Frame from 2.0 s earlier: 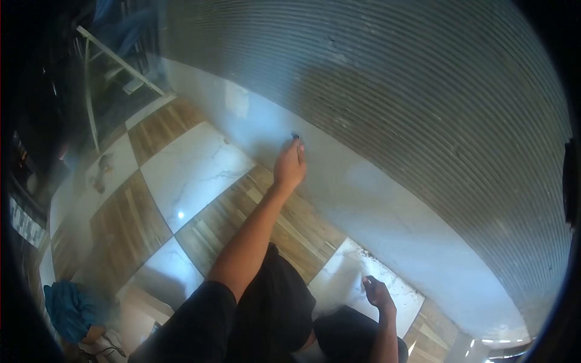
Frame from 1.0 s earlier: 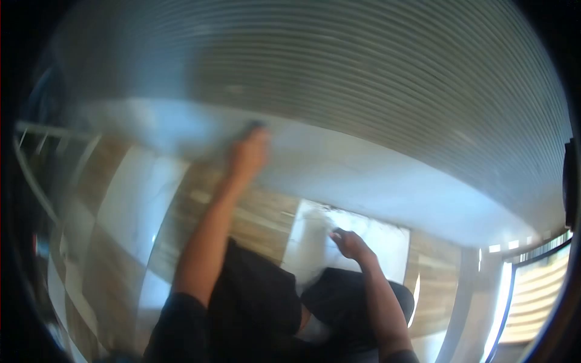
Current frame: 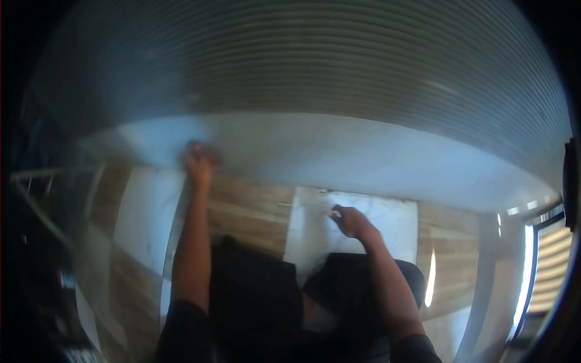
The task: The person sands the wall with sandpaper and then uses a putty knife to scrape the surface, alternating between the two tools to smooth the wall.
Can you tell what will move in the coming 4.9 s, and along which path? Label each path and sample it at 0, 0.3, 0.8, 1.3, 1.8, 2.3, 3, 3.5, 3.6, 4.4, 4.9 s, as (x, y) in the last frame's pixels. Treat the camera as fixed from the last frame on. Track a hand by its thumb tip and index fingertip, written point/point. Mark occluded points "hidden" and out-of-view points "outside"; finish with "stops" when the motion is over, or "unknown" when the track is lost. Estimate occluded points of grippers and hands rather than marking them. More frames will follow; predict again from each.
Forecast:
folded brown sandpaper with blue backing: (205, 152) (217, 154) (232, 139) (331, 198) (390, 189) (378, 189) (401, 186) (427, 157) (424, 162) (421, 154) (438, 147)
left hand: (199, 145)/(197, 144) (209, 148)/(206, 147) (240, 140)/(239, 135) (327, 194)/(326, 195) (289, 192)/(291, 188) (301, 219)/(299, 212) (304, 227)/(304, 217) (305, 225)/(308, 219) (305, 224)/(309, 219) (312, 223)/(313, 214) (311, 225)/(309, 218)
right hand: (328, 212)/(335, 211) (333, 210)/(336, 209) (328, 203)/(331, 203) (344, 195)/(349, 200) (381, 195)/(385, 196) (378, 186)/(378, 184) (406, 182)/(399, 180) (414, 173)/(422, 166) (412, 174)/(421, 166) (417, 168)/(417, 152) (427, 159)/(429, 142)

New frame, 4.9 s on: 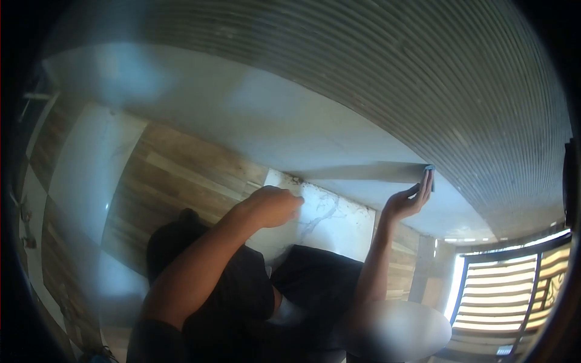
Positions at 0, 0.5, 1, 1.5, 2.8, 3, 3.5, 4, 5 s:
folded brown sandpaper with blue backing: (429, 176) (423, 177) (419, 172) (414, 170) (396, 189) (410, 181) (412, 164) (407, 159) (418, 164)
left hand: (296, 215)/(293, 207) (288, 217)/(290, 209) (296, 213)/(299, 202) (290, 216)/(295, 199) (295, 217)/(301, 202) (294, 217)/(300, 201) (301, 227)/(306, 210) (299, 227)/(305, 208) (290, 220)/(297, 204)
right hand: (417, 182)/(424, 170) (410, 180)/(420, 166) (414, 181)/(427, 168) (404, 183)/(407, 163) (410, 172)/(401, 167) (412, 168)/(410, 167) (411, 162)/(416, 159) (407, 156)/(413, 151) (414, 165)/(415, 158)

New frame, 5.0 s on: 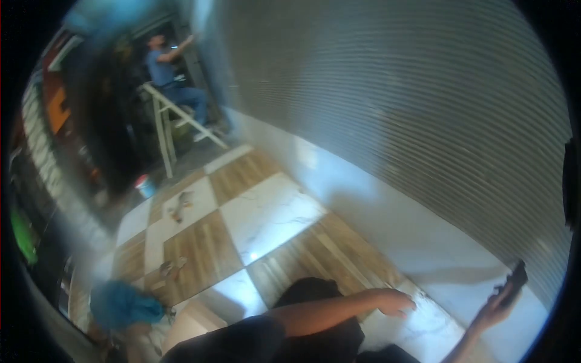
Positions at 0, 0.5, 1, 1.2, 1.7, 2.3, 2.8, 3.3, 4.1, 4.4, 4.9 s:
folded brown sandpaper with blue backing: (515, 282) (508, 288) (511, 282) (513, 286) (509, 280) (507, 278) (508, 280) (511, 280) (508, 279) (499, 271) (500, 264)
right hand: (510, 283)/(515, 277) (505, 288)/(517, 265) (500, 289)/(507, 282) (501, 293)/(499, 293) (499, 285)/(499, 284) (500, 286)/(501, 287) (496, 284)/(497, 286) (503, 283)/(501, 283) (500, 284)/(500, 286) (494, 280)/(493, 283) (493, 274)/(493, 276)

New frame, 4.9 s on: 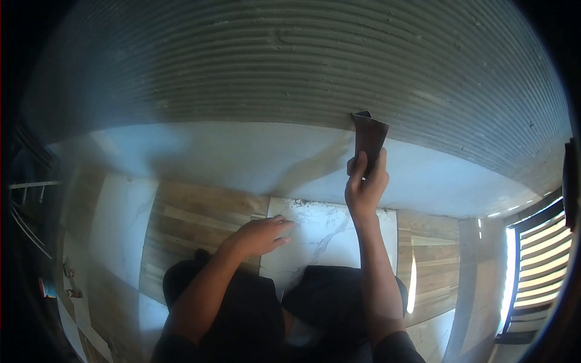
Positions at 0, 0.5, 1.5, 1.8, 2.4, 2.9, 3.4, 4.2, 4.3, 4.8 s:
folded brown sandpaper with blue backing: (369, 138) (329, 137) (260, 174) (319, 174) (362, 155) (306, 131) (309, 127) (333, 135) (318, 130) (300, 124)
left hand: (288, 240)/(292, 225) (292, 234)/(298, 220) (271, 188)/(260, 187) (284, 207)/(284, 189) (284, 204)/(288, 191) (283, 200)/(286, 190) (287, 202)/(291, 193) stops
right hand: (365, 153)/(366, 155) (331, 157)/(334, 150) (269, 197)/(269, 181) (300, 175)/(305, 160) (351, 161)/(351, 155) (320, 140)/(316, 136) (333, 131)/(316, 115) (352, 139)/(333, 123) (341, 135)/(321, 119) (330, 134)/(307, 113)

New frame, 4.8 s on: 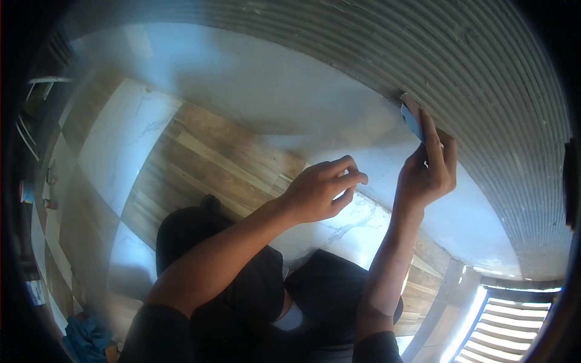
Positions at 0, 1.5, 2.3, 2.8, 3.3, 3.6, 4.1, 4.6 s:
folded brown sandpaper with blue backing: (412, 116) (368, 119) (276, 55) (260, 43) (274, 42) (270, 40) (343, 78) (302, 50)
left hand: (353, 187)/(361, 182) (350, 161)/(364, 143) (276, 49)/(285, 49) (253, 48)/(262, 30) (258, 47)/(273, 31) (255, 45)/(271, 28) (302, 72)/(330, 57) (280, 52)/(297, 35)
right hand: (433, 142)/(430, 113) (380, 155)/(375, 116) (336, 221)/(344, 191) (331, 216)/(332, 189) (331, 218)/(331, 192) (330, 217)/(329, 192) (326, 217)/(324, 194) (326, 215)/(323, 192)

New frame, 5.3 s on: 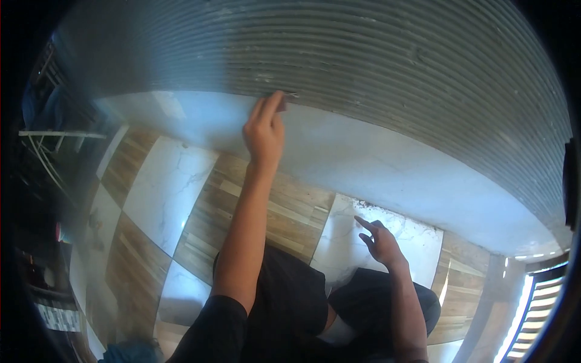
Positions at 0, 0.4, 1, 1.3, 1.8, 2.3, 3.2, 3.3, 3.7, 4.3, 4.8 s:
folded brown sandpaper with blue backing: (283, 101) (371, 128) (327, 109) (312, 108) (297, 98) (297, 96) (390, 152) (389, 149) (366, 117) (397, 141) (276, 76)
left hand: (279, 109)/(288, 92) (344, 130)/(362, 116) (311, 111)/(321, 96) (304, 112)/(314, 96) (294, 106)/(303, 90) (284, 105)/(294, 86) (363, 142)/(371, 138) (366, 143)/(374, 137) (351, 125)/(358, 118) (370, 129)/(376, 124) (266, 81)/(270, 65)

